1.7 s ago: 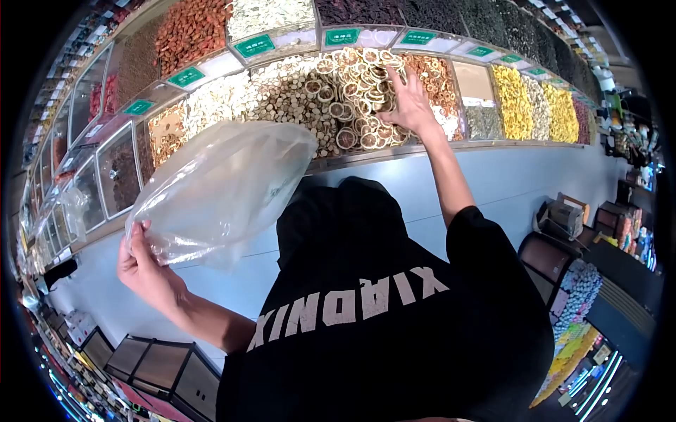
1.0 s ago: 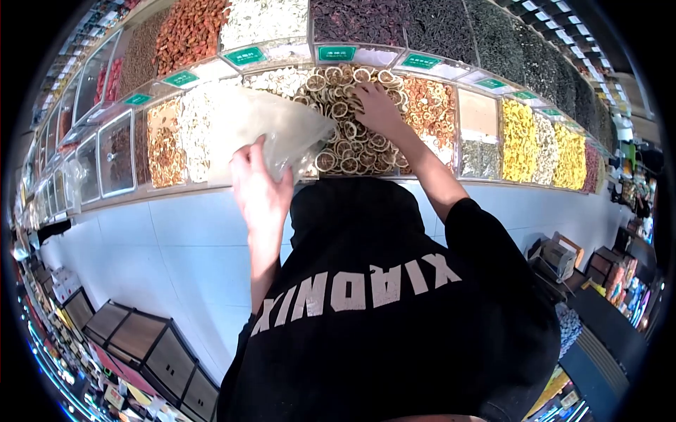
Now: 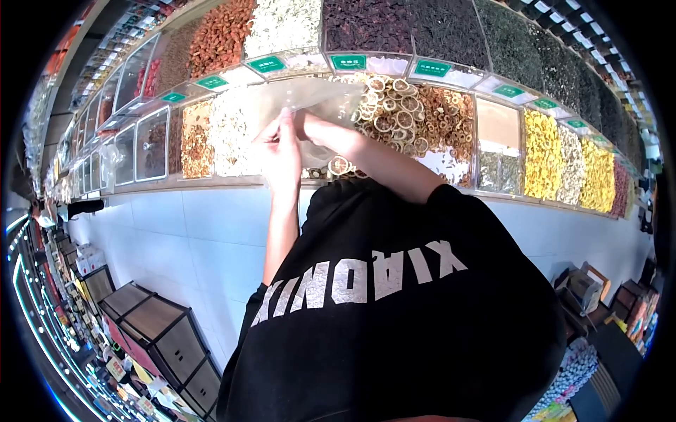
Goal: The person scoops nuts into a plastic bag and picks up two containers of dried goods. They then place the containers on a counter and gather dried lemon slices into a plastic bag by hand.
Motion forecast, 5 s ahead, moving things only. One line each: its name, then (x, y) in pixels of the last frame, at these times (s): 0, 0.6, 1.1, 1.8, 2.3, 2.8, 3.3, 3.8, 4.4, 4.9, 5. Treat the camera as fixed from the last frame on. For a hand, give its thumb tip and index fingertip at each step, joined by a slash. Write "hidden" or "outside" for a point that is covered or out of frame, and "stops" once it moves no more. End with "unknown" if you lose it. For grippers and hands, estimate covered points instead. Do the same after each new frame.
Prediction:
clear plastic bag: (301, 121) (286, 126) (291, 126) (281, 126) (283, 133) (303, 130) (306, 133) (280, 134) (291, 131) (288, 129) (286, 134)
handful of dried lemon slices: (338, 110) (273, 131) (274, 132) hidden hidden hidden hidden hidden hidden hidden hidden
handful of dried lemon slices: hidden hidden (364, 96) (324, 95) hidden hidden hidden hidden hidden hidden hidden
handful of dried lemon slices: hidden hidden hidden hidden hidden hidden hidden hidden (377, 104) (278, 130) hidden
left hand: (286, 114)/(295, 113) (244, 116)/(254, 108) (249, 122)/(260, 114) (249, 115)/(258, 101) (233, 132)/(241, 117) (255, 126)/(264, 114) (262, 131)/(273, 124) (228, 136)/(234, 128) (244, 128)/(254, 115) (245, 125)/(253, 110) (240, 130)/(248, 115)
right hand: (280, 128)/(276, 122) (368, 115)/(369, 80) (366, 102)/(365, 86) (321, 100)/(331, 83) (361, 135)/(370, 96) (364, 141)/(368, 110) (369, 122)/(373, 108) (364, 131)/(364, 113) (365, 106)/(372, 103) (289, 135)/(281, 119) (305, 130)/(299, 115)

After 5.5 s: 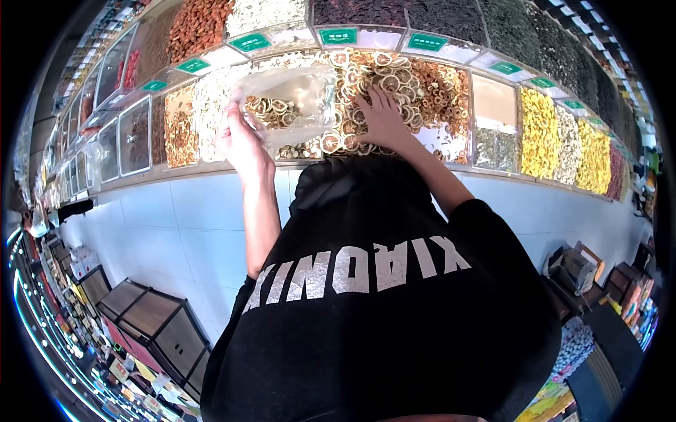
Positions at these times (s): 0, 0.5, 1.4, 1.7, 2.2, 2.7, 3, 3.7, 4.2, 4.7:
clear plastic bag: (283, 108) (296, 113) (300, 113) (295, 109) (259, 121) (265, 123) (259, 122) (261, 121) (262, 111) (263, 112)
handful of dried lemon slices: hidden hidden hidden hidden hidden hidden (359, 98) (371, 92) (246, 93) hidden
left hand: (230, 104)/(238, 88) (256, 114)/(271, 115) (271, 105)/(277, 91) (264, 99)/(273, 84) (177, 123)/(188, 108) (186, 126)/(193, 117) (179, 127)/(174, 120) (194, 134)/(193, 122) (200, 115)/(196, 91) (185, 107)/(181, 95)
right hand: (357, 139)/(359, 97) (356, 138)/(352, 109) (368, 90)/(377, 82) (275, 119)/(273, 100) (360, 126)/(390, 84) (356, 102)/(364, 76) (361, 101)/(363, 87) (375, 82)/(375, 81) (243, 97)/(252, 75) (336, 112)/(362, 94)

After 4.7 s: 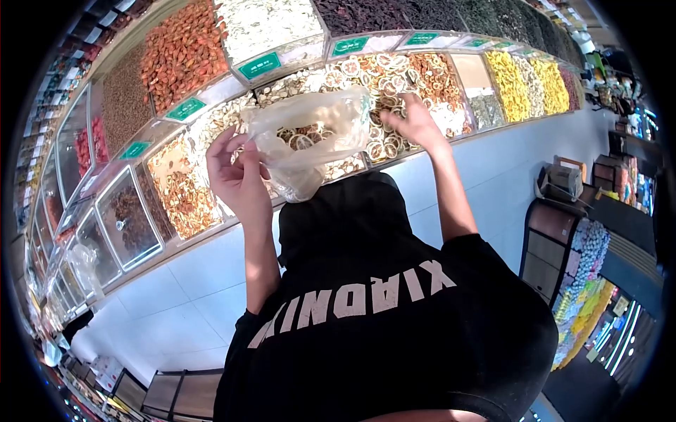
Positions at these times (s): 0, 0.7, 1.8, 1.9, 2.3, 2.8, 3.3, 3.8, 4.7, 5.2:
clear plastic bag: (306, 137) (319, 132) (312, 129) (317, 124) (339, 120) stops
handful of dried lemon slices: hidden (394, 115) (340, 109) hidden hidden hidden hidden hidden hidden hidden
dried lemon slice: hidden hidden hidden hidden hidden (434, 102) (438, 106) (407, 103) hidden hidden
dried lemon slice: hidden hidden hidden hidden hidden hidden (444, 115) (450, 114) (425, 95) hidden
left hand: (252, 143)/(237, 129) (306, 147)/(315, 130) (310, 146)/(308, 116) (312, 143)/(308, 114) (397, 145)/(386, 118) (436, 111)/(432, 96) (436, 110)/(434, 101) (411, 106)/(402, 103) (425, 113)/(419, 105) (424, 94)/(416, 85)
right hand: (385, 119)/(396, 97) (393, 121)/(394, 105) (351, 124)/(347, 100) (366, 123)/(362, 106) (436, 129)/(437, 128) (437, 106)/(441, 107) (452, 115)/(453, 116) (454, 117)/(454, 115) (434, 97)/(435, 96) (420, 78)/(415, 68)

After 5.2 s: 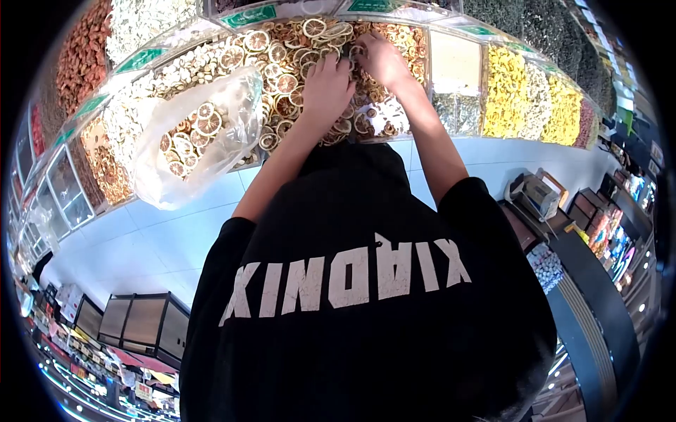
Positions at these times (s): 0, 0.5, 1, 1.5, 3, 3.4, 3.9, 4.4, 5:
dried lemon slice: hidden (383, 36) (336, 29) hidden hidden hidden hidden hidden hidden
left hand: (354, 82)/(345, 69) (344, 90)/(338, 75) (330, 110)/(327, 99) (308, 144)/(304, 129) (277, 58)/(269, 40) (276, 55)/(271, 43) (281, 36)/(273, 24) (276, 34)/(275, 24) (345, 51)/(339, 40)
right hand: (361, 58)/(361, 42) (393, 42)/(393, 40) (337, 34)/(354, 26) (320, 62)/(326, 58) (330, 48)/(333, 32) (288, 41)/(287, 31) (360, 43)/(362, 37) (312, 37)/(306, 24) (354, 46)/(355, 39)

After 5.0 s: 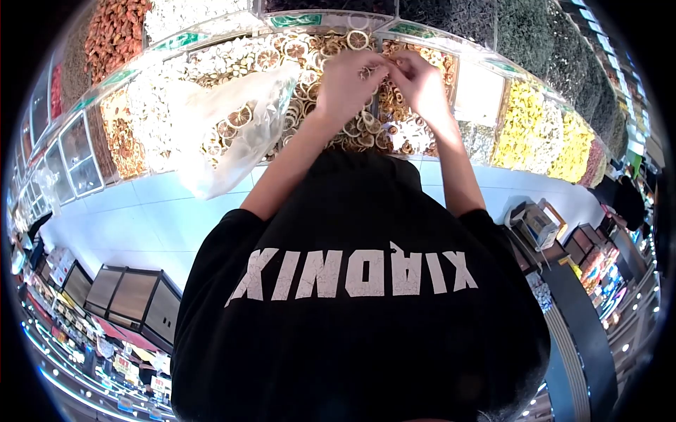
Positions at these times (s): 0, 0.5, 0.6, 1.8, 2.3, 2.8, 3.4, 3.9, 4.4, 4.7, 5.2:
clear plastic bag: (232, 127) (232, 127) (232, 127) (236, 239) (348, 296) (407, 255) (403, 241) (421, 252) (397, 233) (370, 237) (341, 243)
left hand: (383, 73)/(379, 62) (359, 81)/(355, 75) (355, 94)/(352, 88) (145, 323)/(131, 318) (316, 373)/(310, 377) (441, 327)/(436, 322) (428, 298)/(424, 296) (433, 314)/(432, 303) (428, 289)/(422, 285) (377, 285)/(371, 282) (314, 267)/(312, 268)
right hand: (391, 69)/(393, 62) (365, 53)/(380, 52) (359, 48)/(375, 47) (292, 243)/(332, 190) (455, 317)/(472, 321) (381, 249)/(376, 240) (385, 228)/(380, 222) (422, 249)/(420, 236) (377, 226)/(371, 214) (372, 231)/(368, 227) (416, 159)/(417, 153)

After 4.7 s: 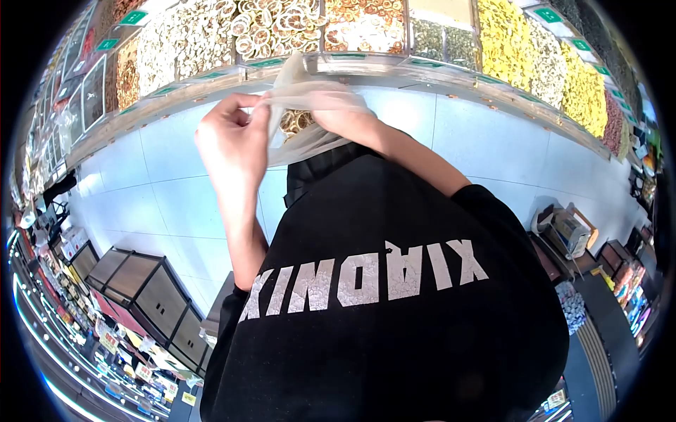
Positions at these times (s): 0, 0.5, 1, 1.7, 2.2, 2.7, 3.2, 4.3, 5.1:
clear plastic bag: (306, 114) (259, 104) (230, 84) (219, 81) (219, 87) (234, 98) (257, 103) (157, 255) (146, 188)
left hand: (263, 102)/(259, 105) (206, 103)/(208, 110) (207, 95)/(206, 102) (198, 92)/(197, 100) (197, 102)/(196, 109) (198, 110)/(200, 116) (229, 130)/(225, 137) (142, 267)/(151, 265) (146, 186)/(146, 183)
right hand: (306, 103)/(304, 103) (355, 27)/(360, 27) (327, 35)/(334, 28) outside/(304, 3) outside outside (238, 56)/(240, 57) (182, 253)/(155, 224) (146, 189)/(138, 164)

